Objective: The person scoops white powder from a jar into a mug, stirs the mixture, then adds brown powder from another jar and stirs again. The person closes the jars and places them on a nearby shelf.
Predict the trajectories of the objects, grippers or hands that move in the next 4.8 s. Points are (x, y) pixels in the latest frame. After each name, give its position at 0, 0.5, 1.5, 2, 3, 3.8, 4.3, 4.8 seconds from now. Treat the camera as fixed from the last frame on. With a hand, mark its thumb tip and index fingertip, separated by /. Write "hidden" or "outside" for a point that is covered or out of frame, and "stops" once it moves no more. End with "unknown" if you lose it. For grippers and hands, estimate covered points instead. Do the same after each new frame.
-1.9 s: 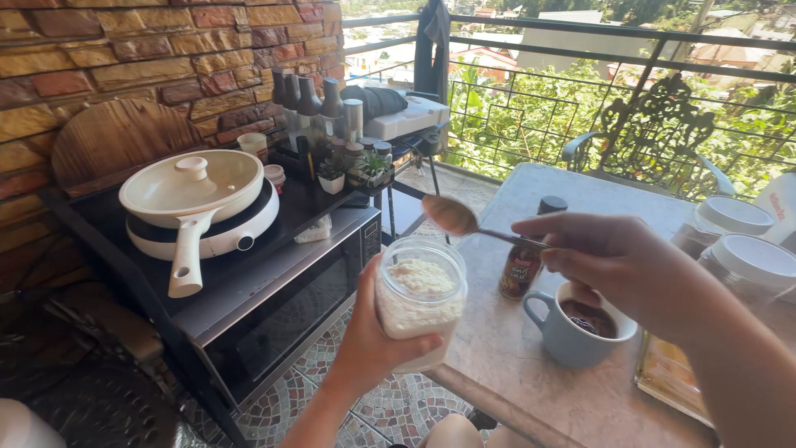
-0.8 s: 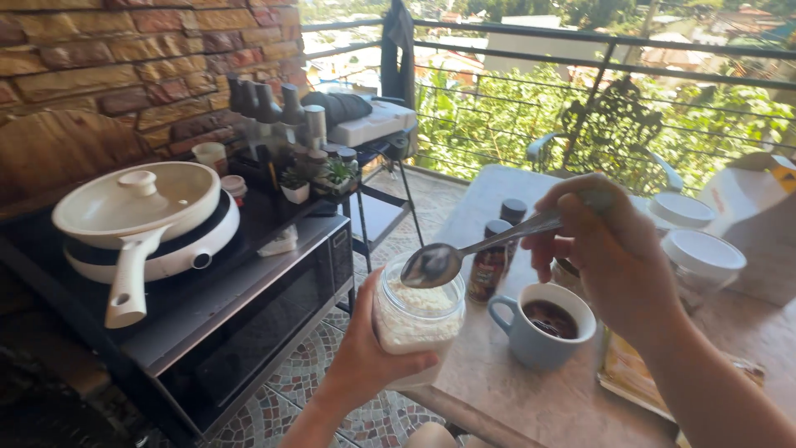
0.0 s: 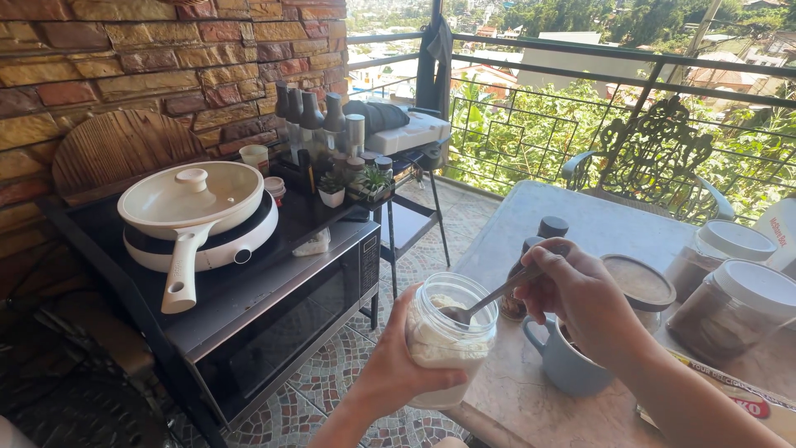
metal spoon: (490, 299) (509, 291) (658, 316) (602, 270) (557, 306) (633, 318) (470, 319) (429, 309)
clear jar of white powder: (449, 342) (454, 339) (495, 334) (503, 340) (478, 338) (490, 338) stops
white plastic jar lid: outside outside outside outside outside outside outside (661, 431)
left hand: (463, 379)/(418, 284) (469, 376)/(424, 283) (513, 372)/(465, 281) (520, 380)/(472, 282) (498, 381)/(442, 287) (506, 345)/(483, 305) (477, 349)/(496, 342) (426, 332)/(425, 296)
right hand: (546, 252)/(532, 262) (575, 254)/(558, 262) (711, 332)/(700, 319) (719, 251)/(695, 252) (637, 319)/(621, 313) (673, 400)/(643, 361) outside unknown

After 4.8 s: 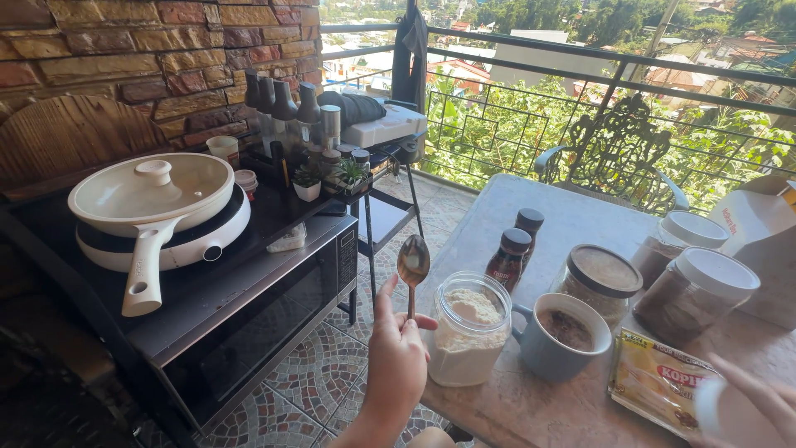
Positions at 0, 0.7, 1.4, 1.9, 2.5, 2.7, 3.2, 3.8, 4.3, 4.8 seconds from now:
metal spoon: (412, 299) (412, 296) (417, 294) (417, 294) (420, 295) (421, 293) (423, 294) (420, 283) (494, 128) (437, 212)
clear jar of white powder: (469, 331) (468, 336) (468, 332) (472, 332) (471, 335) (472, 336) (473, 335) (474, 323) (629, 124) (593, 181)
white plastic jar lid: (629, 405) (473, 296) (468, 277) (473, 284) (478, 293) (481, 292) (480, 296) (482, 281) (659, 66) (604, 158)
left hand: (409, 322)/(407, 287) (477, 359)/(430, 293) (472, 353)/(429, 293) (474, 356)/(435, 293) (476, 356)/(435, 293) (478, 358)/(435, 293) (478, 357)/(436, 294) (478, 343)/(441, 285) (570, 185)/(511, 142) (486, 243)/(455, 221)

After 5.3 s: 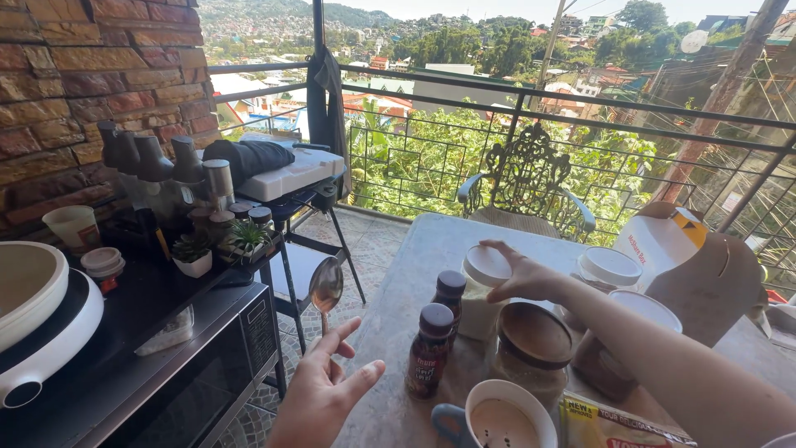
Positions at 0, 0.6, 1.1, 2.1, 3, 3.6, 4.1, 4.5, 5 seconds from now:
metal spoon: (325, 324) (339, 380) (360, 393) (459, 332) outside (309, 441) (326, 415) (332, 408) (331, 416)
square glass jar of brown powder: (529, 366) (531, 372) (535, 377) (565, 367) outside outside outside outside outside
round wooden jar lid: (535, 333) (536, 335) (543, 337) (609, 306) outside outside outside stops
left hand: (381, 363)/(356, 318) (410, 436)/(379, 366) outside/(404, 382) (602, 447)/(474, 333) outside/(317, 435) outside/(331, 418) outside/(344, 408) outside/(345, 408) outside/(344, 403)
right hand: (490, 300)/(480, 243) (496, 350)/(529, 287) (505, 355)/(521, 294) (543, 326)/(541, 244) outside/(341, 401) outside/(353, 404) outside/(354, 370) outside/(351, 377) outside/(353, 387)

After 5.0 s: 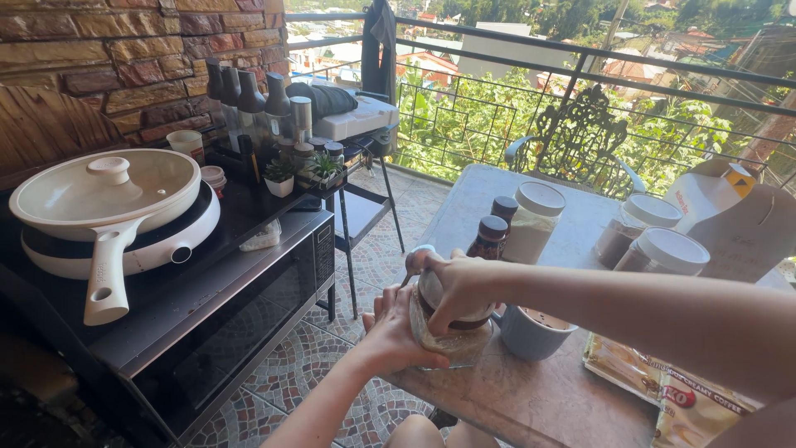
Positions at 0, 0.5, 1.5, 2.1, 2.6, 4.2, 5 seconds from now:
metal spoon: (408, 276) (389, 279) (633, 341) (630, 340) stops
square glass jar of brown powder: (450, 326) (458, 325) (458, 325) (458, 325) (452, 311) stops
round wooden jar lid: (453, 296) (465, 289) (465, 289) (465, 289) (459, 278) (599, 233) (689, 345)
left hand: (446, 369)/(413, 277) (403, 301)/(408, 269) (601, 399)/(603, 359) (457, 332)/(399, 252) (467, 346)/(422, 261) (454, 344)/(414, 273) (456, 349)/(418, 272)
right hand: (441, 332)/(426, 257) (453, 311)/(444, 302) (626, 363)/(629, 358) (549, 278)/(553, 259) (409, 301)/(441, 240) (638, 227)/(577, 208) (701, 328)/(700, 319)

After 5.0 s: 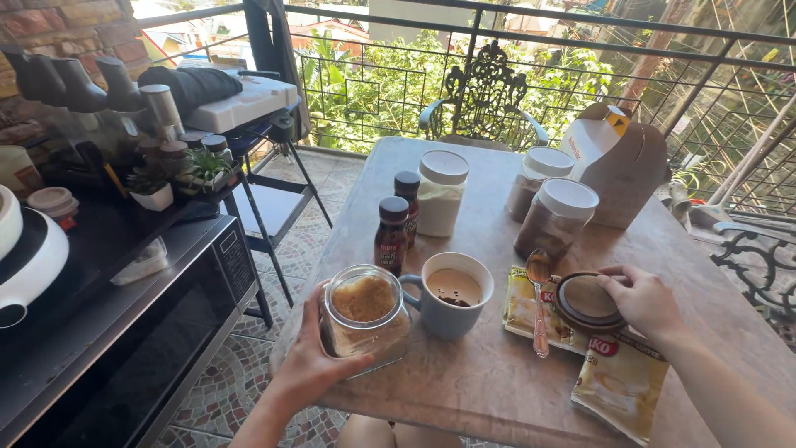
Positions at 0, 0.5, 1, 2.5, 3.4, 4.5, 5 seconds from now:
metal spoon: (539, 305) (541, 299) hidden (382, 266) (436, 244) (480, 214) (459, 210)
round wooden jar lid: (592, 301) (584, 315) stops
right hand: (603, 279)/(601, 270) (547, 339)/(521, 328) (547, 334)/(529, 330) (392, 249)/(399, 235) (474, 216)/(474, 214) (522, 190)/(535, 181) (507, 179)/(509, 176)

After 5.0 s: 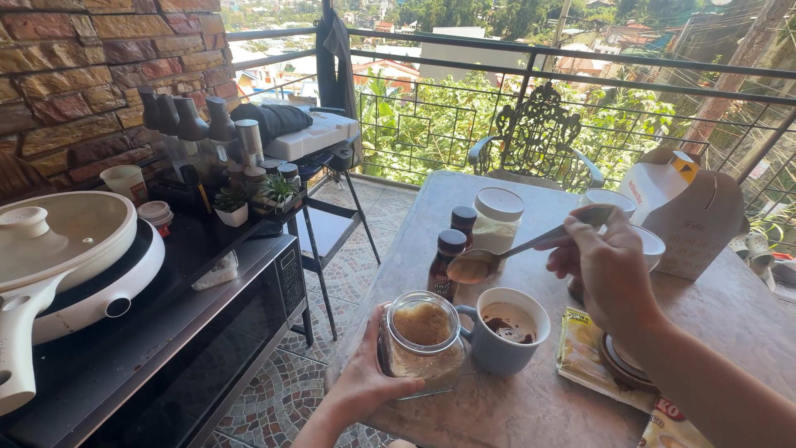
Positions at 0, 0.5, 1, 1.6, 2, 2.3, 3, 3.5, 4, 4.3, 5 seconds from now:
metal spoon: (522, 246) (532, 324) (533, 313) (533, 320) (533, 320) (520, 311) (542, 316) (547, 333) (528, 318) (549, 313) (568, 296)
right hand: (570, 219)/(572, 216) (555, 317)/(553, 302) (541, 309)/(541, 298) (536, 309)/(535, 300) (535, 310)/(535, 302) (530, 302)/(531, 292) (558, 304)/(557, 297) (566, 329)/(563, 318) (537, 314)/(537, 305) (565, 293)/(563, 296) (625, 272)/(618, 269)

